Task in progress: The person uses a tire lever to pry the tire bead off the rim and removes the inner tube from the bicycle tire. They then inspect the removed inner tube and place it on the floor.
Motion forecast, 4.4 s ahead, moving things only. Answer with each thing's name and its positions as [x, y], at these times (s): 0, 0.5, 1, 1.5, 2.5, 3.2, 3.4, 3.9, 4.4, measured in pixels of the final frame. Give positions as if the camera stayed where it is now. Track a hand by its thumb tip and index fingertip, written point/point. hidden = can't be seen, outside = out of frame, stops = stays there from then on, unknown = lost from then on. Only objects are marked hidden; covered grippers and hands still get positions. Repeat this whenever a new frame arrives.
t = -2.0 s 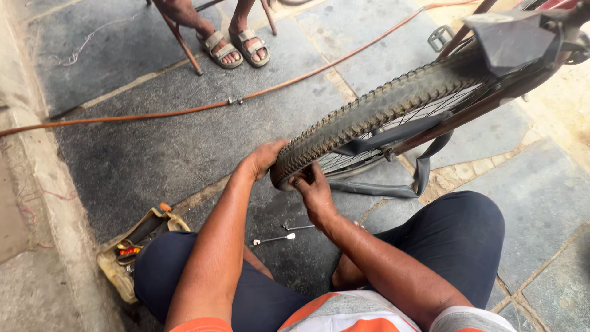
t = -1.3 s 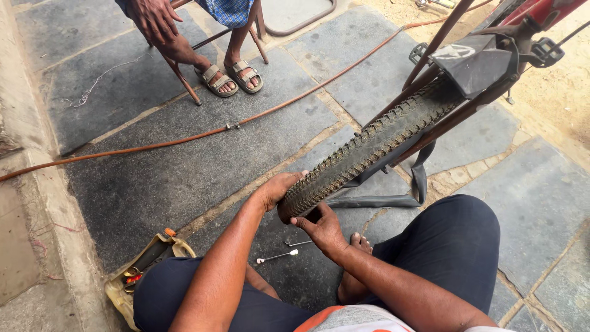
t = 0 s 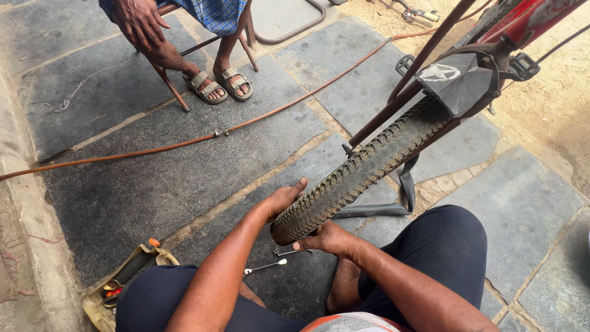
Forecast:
black rubber inner tube: [407, 184] [406, 183] [407, 179] [359, 157] [348, 152] [336, 163] [353, 159] [315, 170] [313, 155]
bicycle with knobby front tire: [364, 171] [364, 177] [354, 156] [350, 145] [350, 154] [350, 154] [350, 154] [350, 154] [341, 153]
left hand: [303, 181]/[303, 200] [304, 181]/[305, 202] [275, 163]/[289, 186] [269, 152]/[277, 168] [324, 230]/[314, 215] [326, 229]/[328, 214] [352, 218]/[337, 203] [271, 238]/[257, 225] [259, 167]/[241, 147]
right hand: [296, 247]/[293, 229] [303, 254]/[298, 233] [283, 236]/[279, 216] [321, 207]/[319, 195] [307, 203]/[313, 204] [411, 154]/[430, 147] [401, 152]/[417, 137] [445, 130]/[455, 132] [389, 150]/[390, 146]

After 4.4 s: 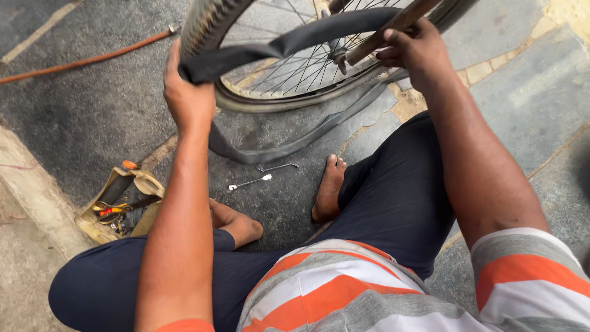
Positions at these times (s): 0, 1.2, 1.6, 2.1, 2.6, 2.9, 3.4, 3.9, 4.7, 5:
black rubber inner tube: [281, 46] [277, 131] [240, 142] [276, 131] [286, 104] [287, 68] [268, 64] [271, 65] [261, 67] [261, 67]
small metal valve key: [195, 179] [195, 179] [208, 172] [228, 162] hidden hidden hidden [310, 118] [305, 124] [309, 119]
left hand: [209, 67]/[176, 38] [263, 195]/[267, 194] [230, 189]/[231, 187] [245, 186]/[243, 181] [243, 110]/[252, 120] [298, 168]/[298, 171] [290, 122]/[296, 120] [294, 120]/[299, 118] [289, 126]/[287, 123] [286, 127]/[283, 124]
right hand: [388, 33]/[391, 25] [225, 181]/[217, 180] [204, 190]/[204, 187] [227, 157]/[226, 157] [302, 134]/[300, 134] [293, 77]/[292, 77] [316, 108]/[318, 109] [313, 113]/[317, 113] [311, 133]/[297, 112] [313, 122]/[308, 110]

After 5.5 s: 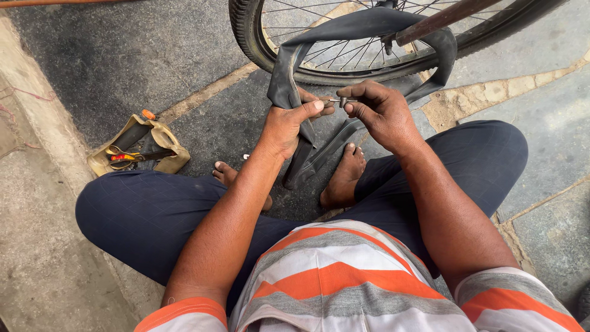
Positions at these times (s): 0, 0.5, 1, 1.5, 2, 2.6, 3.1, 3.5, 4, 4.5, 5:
black rubber inner tube: [306, 39] [308, 40] [310, 37] [316, 32] [324, 29] [339, 25] [335, 26] [333, 26] [324, 31] [294, 46] [290, 74]
small metal valve key: [343, 101] [343, 106] [343, 108] [336, 109] [337, 108] [340, 110] [337, 111] [334, 112] [334, 112] [329, 119] hidden
left hand: [319, 105]/[315, 102] [322, 108]/[318, 103] [325, 111]/[321, 108] [328, 109]/[319, 106] [326, 110]/[316, 106] [327, 115]/[319, 104] [322, 113]/[313, 102] [320, 114]/[310, 103] [315, 112]/[315, 102] [313, 120]/[312, 116] [306, 124]/[296, 121]
right hand: [344, 107]/[341, 94] [348, 103]/[340, 95] [348, 97]/[342, 86] [347, 99]/[340, 86] [346, 102]/[341, 87] [348, 97]/[344, 88] [341, 106]/[338, 93] [328, 122]/[334, 107] [331, 122]/[335, 102] [326, 123]/[331, 117] [322, 110]/[320, 110]

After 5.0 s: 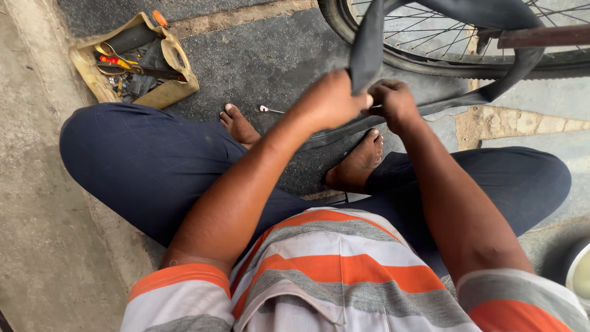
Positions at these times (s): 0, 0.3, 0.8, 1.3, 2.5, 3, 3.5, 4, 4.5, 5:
black rubber inner tube: [371, 37] [385, 64] [376, 57] [352, 48] [453, 9] outside [451, 19] outside [420, 21] [447, 53]
straight metal tire lever: [274, 111] [274, 111] [265, 100] [220, 57] hidden hidden [222, 68] stops
hooked metal tire lever: [320, 112] [311, 109] [277, 103] [228, 60] [195, 60] stops
orange air hose with brass nozzle: outside outside outside outside outside outside outside outside [566, 56] [587, 136]
left hand: [366, 103]/[351, 95] [372, 145]/[358, 135] [351, 126]/[341, 113] [317, 109]/[309, 87] [401, 100]/[411, 40] [391, 71]/[382, 41] [372, 109]/[368, 71] [365, 89]/[365, 85] [388, 117]/[382, 120] [432, 144]/[428, 144]
right hand: [372, 89]/[369, 87] [326, 110]/[327, 107] [294, 109]/[296, 109] [247, 79]/[251, 77] [525, 37]/[551, 29] outside unknown

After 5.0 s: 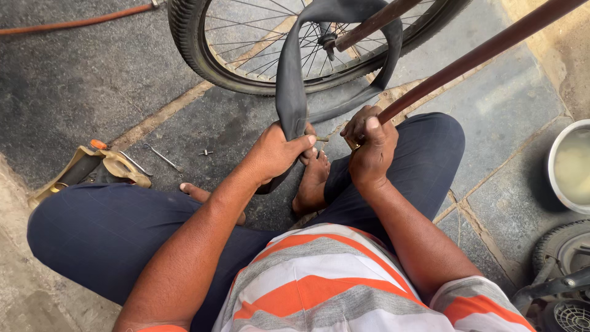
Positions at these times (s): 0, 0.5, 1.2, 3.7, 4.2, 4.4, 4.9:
black rubber inner tube: [289, 74] [318, 79] [301, 80] [170, 105] [170, 105] [170, 105] hidden
orange air hose with brass nozzle: [442, 78] [456, 102] [460, 103] [166, 10] stops
left hand: [313, 139]/[313, 141] [332, 144]/[328, 141] [320, 134]/[321, 135] [188, 222]/[192, 204] [165, 247]/[161, 237] [56, 312]/[92, 288] unknown
right hand: [376, 118]/[361, 133] [406, 124]/[374, 151] [434, 120]/[383, 152] unknown

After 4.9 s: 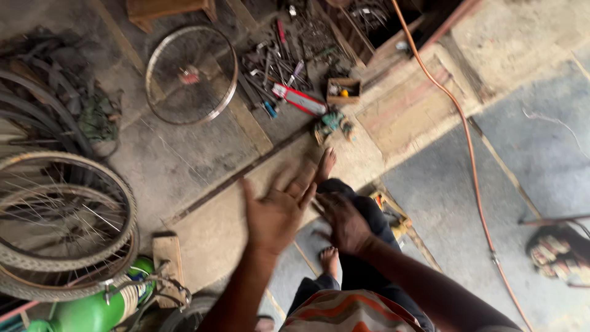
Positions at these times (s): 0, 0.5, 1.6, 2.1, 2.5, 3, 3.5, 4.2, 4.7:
left hand: [242, 179]/[289, 166] [254, 146]/[250, 148] unknown
right hand: [322, 222]/[320, 195] [346, 110]/[344, 105] outside outside outside outside outside outside [352, 71]/[361, 79]

